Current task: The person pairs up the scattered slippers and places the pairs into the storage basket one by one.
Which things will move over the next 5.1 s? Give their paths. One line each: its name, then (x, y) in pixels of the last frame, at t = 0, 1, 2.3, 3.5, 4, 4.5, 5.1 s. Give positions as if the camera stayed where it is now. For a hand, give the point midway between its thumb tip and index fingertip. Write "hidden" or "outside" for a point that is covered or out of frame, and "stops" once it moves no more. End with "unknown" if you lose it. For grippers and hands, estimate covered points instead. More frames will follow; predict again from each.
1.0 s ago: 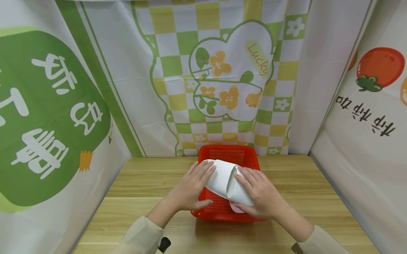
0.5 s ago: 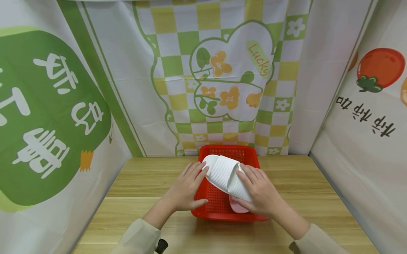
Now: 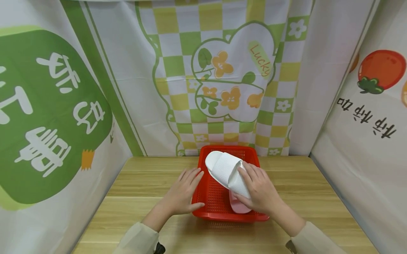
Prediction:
pair of white slippers: (230, 174) (229, 169) (227, 168) (222, 176) (220, 178) (218, 181) (218, 183)
left hand: (199, 186) (195, 196) stops
right hand: (230, 180) (227, 173) (222, 171) (214, 171) (211, 171) (209, 173) (208, 174)

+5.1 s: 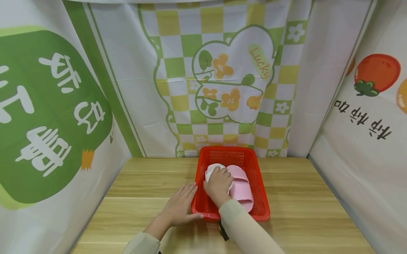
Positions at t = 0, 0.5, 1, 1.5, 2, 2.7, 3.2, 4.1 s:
right hand: (207, 174) (206, 176) (206, 178) (206, 178) (206, 179) (204, 178) (205, 175) (212, 163)

